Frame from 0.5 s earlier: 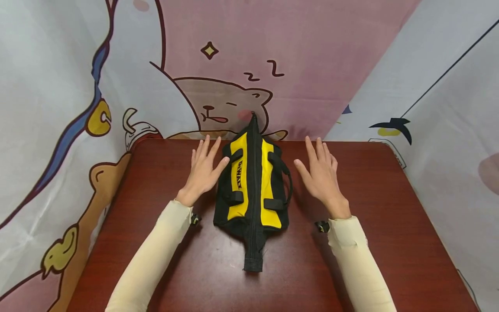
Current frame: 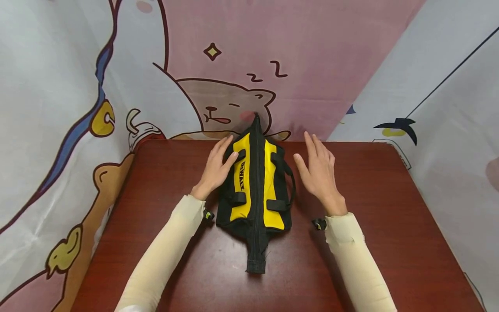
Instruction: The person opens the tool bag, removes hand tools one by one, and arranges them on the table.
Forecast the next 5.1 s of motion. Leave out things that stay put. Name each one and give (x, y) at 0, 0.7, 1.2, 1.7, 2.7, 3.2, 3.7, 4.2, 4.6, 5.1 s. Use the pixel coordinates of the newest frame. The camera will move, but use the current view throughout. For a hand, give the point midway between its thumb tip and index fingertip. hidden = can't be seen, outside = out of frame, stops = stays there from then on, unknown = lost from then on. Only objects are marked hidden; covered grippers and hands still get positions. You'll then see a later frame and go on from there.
left hand: (239, 145) (242, 134) stops
right hand: (306, 144) (284, 127) (267, 113) (261, 111) (256, 110) (259, 109) (261, 109) (259, 117) (260, 132) (264, 155)

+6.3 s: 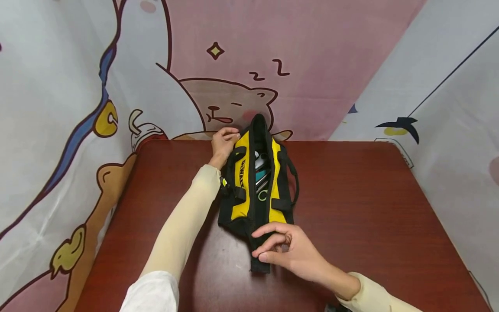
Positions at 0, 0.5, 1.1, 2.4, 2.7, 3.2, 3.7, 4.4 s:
left hand: (244, 133) (244, 133) (261, 136) (225, 165) (228, 167) stops
right hand: (263, 244) (272, 215) (277, 179) (317, 187) (313, 184) (315, 164) (289, 138) (259, 164)

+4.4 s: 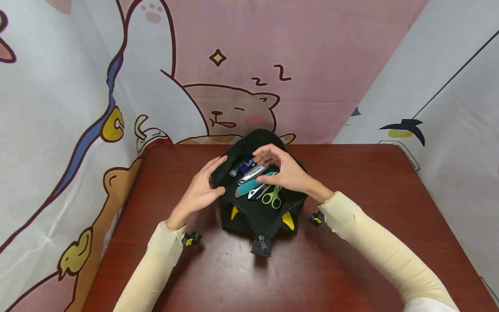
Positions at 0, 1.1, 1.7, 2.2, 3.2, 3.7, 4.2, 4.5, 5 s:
silver and black utility knife: (260, 189) (259, 188) (259, 188) (259, 188) (261, 185) (266, 176) (285, 161) (300, 159) (319, 167)
right hand: (262, 167) (259, 189) (259, 190) (258, 189) (257, 186) (265, 174) (285, 149) (303, 142) (323, 147)

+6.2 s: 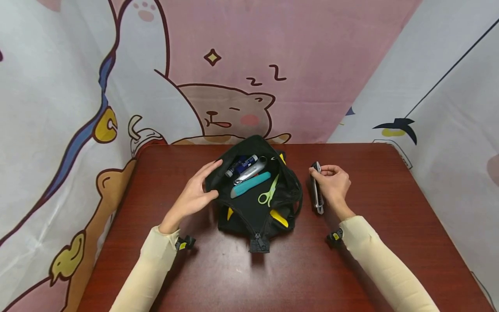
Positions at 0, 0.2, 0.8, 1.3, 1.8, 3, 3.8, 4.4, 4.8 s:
right hand: (321, 169) (319, 173) (316, 177) (314, 177) (315, 177) (318, 144) (269, 153) (251, 174) (251, 181)

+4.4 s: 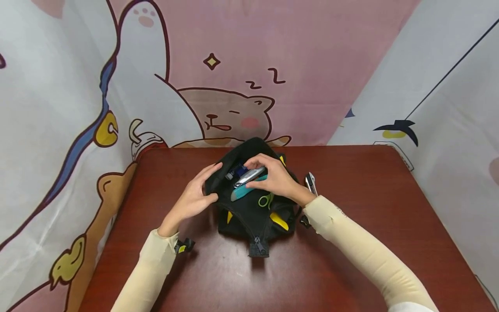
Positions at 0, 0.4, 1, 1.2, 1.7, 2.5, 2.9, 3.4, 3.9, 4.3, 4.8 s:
teal utility knife: (246, 188) (246, 188) (249, 187) (249, 187) (248, 190) (248, 196) (248, 195) (249, 186) (252, 174) (257, 169) (279, 160)
right hand: (251, 176) (251, 183) (254, 189) (254, 189) (254, 191) (253, 198) (253, 196) (255, 187) (258, 177) (264, 172) (283, 162)

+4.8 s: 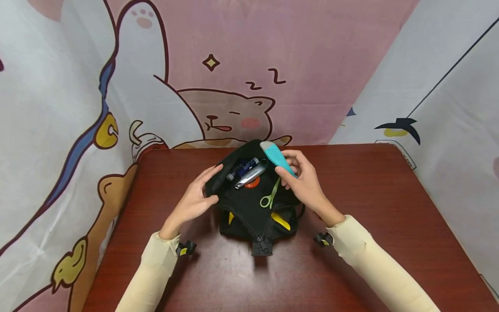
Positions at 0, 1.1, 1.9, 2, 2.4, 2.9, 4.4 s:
teal utility knife: (279, 160) (328, 174) (332, 186) (331, 187) (330, 192) (328, 194) (329, 190)
right hand: (284, 162) (338, 170) (341, 181) (340, 183) (338, 188) (336, 189) (332, 171)

